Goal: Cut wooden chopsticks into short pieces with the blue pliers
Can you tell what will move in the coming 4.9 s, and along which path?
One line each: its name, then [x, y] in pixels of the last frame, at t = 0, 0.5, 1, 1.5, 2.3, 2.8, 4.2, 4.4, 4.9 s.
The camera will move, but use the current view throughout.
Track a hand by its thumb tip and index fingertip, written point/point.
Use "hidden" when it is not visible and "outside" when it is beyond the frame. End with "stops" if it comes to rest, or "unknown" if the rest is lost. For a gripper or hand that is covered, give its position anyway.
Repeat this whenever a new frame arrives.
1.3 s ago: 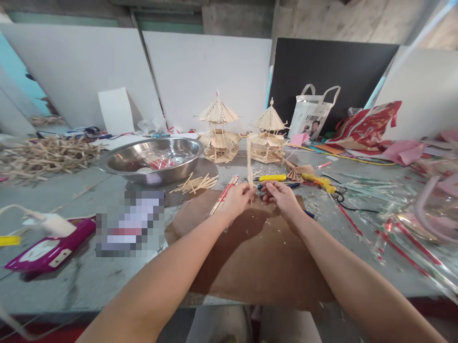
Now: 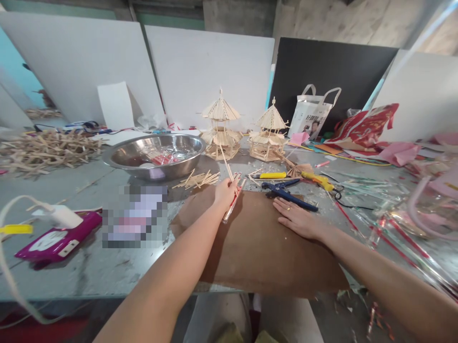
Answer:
blue pliers: [285, 194] [296, 189] stops
pair of bare wooden chopsticks: [228, 170] [226, 169] [226, 169] [226, 169] [259, 172] [246, 170] [241, 160] [257, 165] [284, 182]
left hand: [237, 181]/[237, 189] [235, 182]/[235, 189] [235, 182]/[235, 189] [235, 182]/[234, 190] [264, 186]/[264, 190] [250, 177]/[255, 182] [243, 175]/[246, 181] [256, 185]/[260, 189] [265, 197]/[271, 188]
right hand: [279, 220]/[272, 204] [290, 210]/[285, 199] [257, 220]/[255, 203] [288, 210]/[283, 200] unknown

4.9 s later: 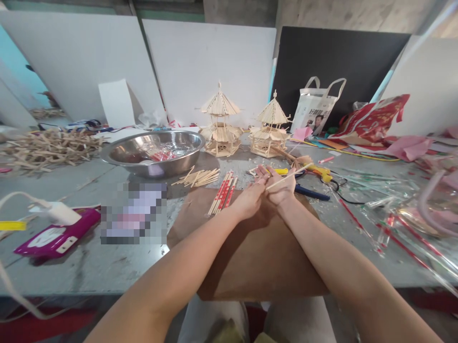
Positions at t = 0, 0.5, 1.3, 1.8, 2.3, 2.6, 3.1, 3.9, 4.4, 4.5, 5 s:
blue pliers: [302, 190] [302, 190] [302, 190] [302, 190] [302, 190] [302, 190] [302, 190] [302, 190] [302, 190] [302, 190] [292, 182]
pair of bare wooden chopsticks: [285, 178] [299, 186] [251, 158] [256, 173] [255, 174] [255, 174] stops
left hand: [265, 194]/[271, 185] [277, 200]/[285, 189] [247, 175]/[249, 182] [259, 191]/[254, 198] [258, 194]/[253, 201] [257, 197]/[251, 202] stops
right hand: [297, 168]/[268, 165] [293, 168]/[268, 163] [257, 177]/[257, 181] [252, 180]/[253, 185] [251, 188]/[251, 189] [250, 190]/[250, 186] [250, 191]/[252, 191] [250, 192]/[255, 191] [250, 192]/[255, 192] [250, 192]/[255, 191] [296, 189]/[292, 189]

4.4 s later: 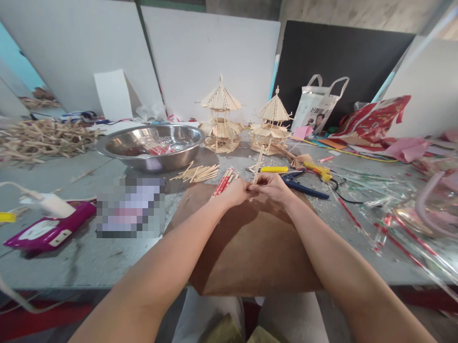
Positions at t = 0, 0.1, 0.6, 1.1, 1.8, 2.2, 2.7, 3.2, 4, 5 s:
blue pliers: [298, 186] [298, 186] [292, 180] [291, 184] [311, 162] [298, 166] [298, 166] [298, 166] [301, 170] [279, 187]
left hand: [258, 195]/[250, 199] [256, 195]/[250, 200] [257, 195]/[253, 200] [258, 194]/[255, 198] [257, 194]/[253, 199] [258, 191]/[253, 198] [255, 188]/[251, 194] [262, 195]/[259, 200] [265, 201]/[262, 205] [265, 205]/[265, 206]
right hand: [250, 189]/[255, 188] [249, 189]/[254, 188] [295, 187]/[291, 187] [300, 191]/[298, 186] [300, 170]/[302, 170] [291, 178]/[297, 177] [288, 181]/[293, 181] [290, 180]/[293, 178] [287, 178]/[286, 173] [281, 194]/[273, 180]

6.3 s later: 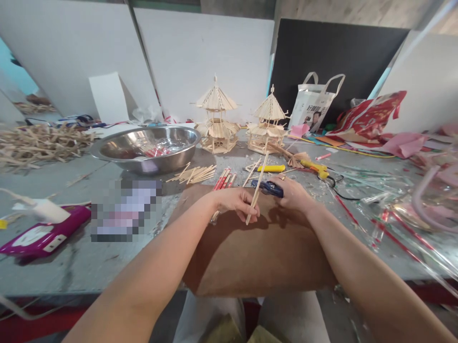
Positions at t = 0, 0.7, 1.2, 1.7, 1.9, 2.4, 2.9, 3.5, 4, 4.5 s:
blue pliers: [273, 189] [269, 197] [273, 194] [273, 193] [274, 193] [271, 187] [296, 168] [277, 174] [265, 177] [264, 177]
pair of bare wooden chopsticks: [257, 188] [260, 190] [261, 191] [261, 190] [261, 190] [257, 183] [302, 148] [287, 156] [283, 168] [284, 169]
short wooden stick piece: hidden [251, 212] [252, 212] [253, 212] [253, 212] [248, 200] [241, 187] [239, 182] [239, 182] hidden
left hand: [258, 215]/[259, 217] [257, 218]/[259, 222] [259, 219]/[260, 223] [261, 217]/[261, 222] [262, 216]/[261, 221] [257, 206]/[262, 206] [243, 189]/[248, 183] [269, 199]/[265, 183] [255, 194]/[251, 190] [249, 194]/[247, 190]
right hand: [277, 197]/[265, 183] [274, 204]/[260, 192] [275, 200]/[262, 193] [273, 200]/[270, 198] [272, 199]/[272, 198] [266, 193]/[274, 193] [306, 163]/[288, 175] [283, 170]/[267, 180] [267, 174]/[261, 187] [284, 174]/[278, 178]

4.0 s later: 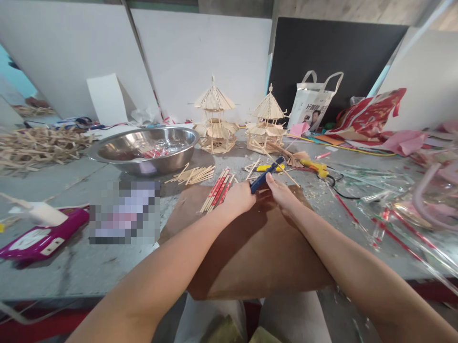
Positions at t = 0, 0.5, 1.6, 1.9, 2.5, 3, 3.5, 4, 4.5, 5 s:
blue pliers: [264, 177] [264, 177] [263, 178] [262, 178] [262, 179] [261, 179] [261, 179] [259, 174] [278, 172] [276, 170]
pair of bare wooden chopsticks: [282, 168] [283, 169] [281, 170] [281, 170] [277, 170] [277, 171] [277, 170] [275, 160] [296, 155] [276, 149]
left hand: [255, 194]/[251, 190] [248, 194]/[247, 191] [250, 193]/[245, 192] [249, 193]/[246, 193] [252, 193]/[245, 193] [249, 194]/[243, 193] [248, 195]/[243, 193] [248, 190]/[243, 190] [267, 196]/[266, 179] [252, 176]/[250, 160]
right hand: [266, 174]/[260, 187] [283, 174]/[278, 178] [283, 173]/[279, 180] [282, 174]/[278, 180] [281, 176]/[277, 181] [281, 177]/[277, 183] [280, 177]/[276, 183] [286, 171]/[285, 168] [260, 184]/[257, 182] [273, 185]/[271, 179]

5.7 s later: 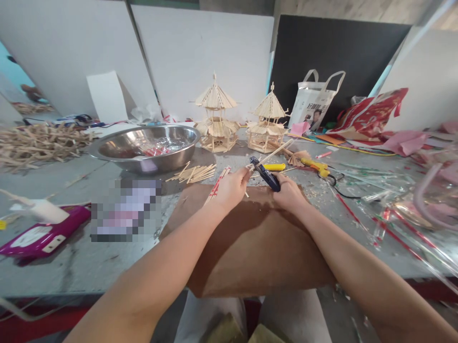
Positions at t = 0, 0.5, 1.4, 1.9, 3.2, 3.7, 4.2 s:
blue pliers: [268, 177] [269, 178] [270, 177] [268, 177] [299, 168] [275, 180] hidden
pair of bare wooden chopsticks: [267, 158] [264, 159] [265, 159] [265, 159] [310, 138] [261, 159] hidden
left hand: [250, 174]/[249, 178] [253, 178]/[252, 186] [256, 176]/[255, 184] [253, 175]/[252, 184] [280, 213]/[282, 216] [272, 208]/[270, 210] [283, 220]/[279, 186]
right hand: [270, 189]/[268, 175] [266, 183]/[274, 183] [270, 184]/[272, 181] [272, 186]/[270, 175] [292, 162]/[288, 175] [278, 171]/[279, 191] unknown

